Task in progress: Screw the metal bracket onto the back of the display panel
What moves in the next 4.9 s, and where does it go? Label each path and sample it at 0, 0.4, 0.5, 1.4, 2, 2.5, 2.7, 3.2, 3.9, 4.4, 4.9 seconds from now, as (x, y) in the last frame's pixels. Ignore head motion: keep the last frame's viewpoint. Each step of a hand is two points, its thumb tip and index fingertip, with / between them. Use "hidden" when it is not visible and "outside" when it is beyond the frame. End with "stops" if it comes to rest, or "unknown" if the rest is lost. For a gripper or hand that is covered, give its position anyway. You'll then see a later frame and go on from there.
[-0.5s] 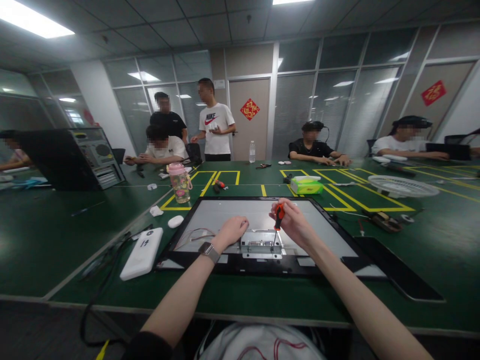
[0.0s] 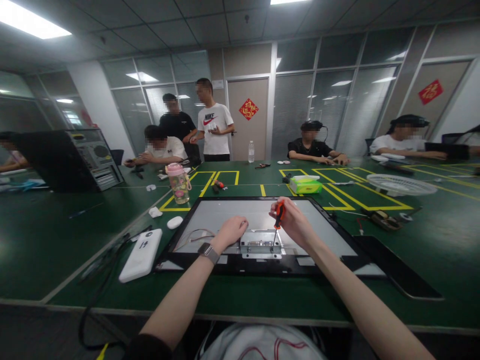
orange and black screwdriver: (278, 221) (277, 220) (277, 221) (279, 220) (268, 223) (265, 223) (265, 223) (262, 225) (254, 221) stops
right hand: (283, 202)/(278, 203) (282, 201)/(273, 199) (282, 202)/(272, 200) (273, 215)/(271, 205) (274, 211)/(273, 204) (271, 214)/(269, 207) (270, 214)/(268, 207) (267, 217)/(263, 210) (257, 212)/(246, 202) (248, 210)/(244, 210) (257, 212)/(253, 211)

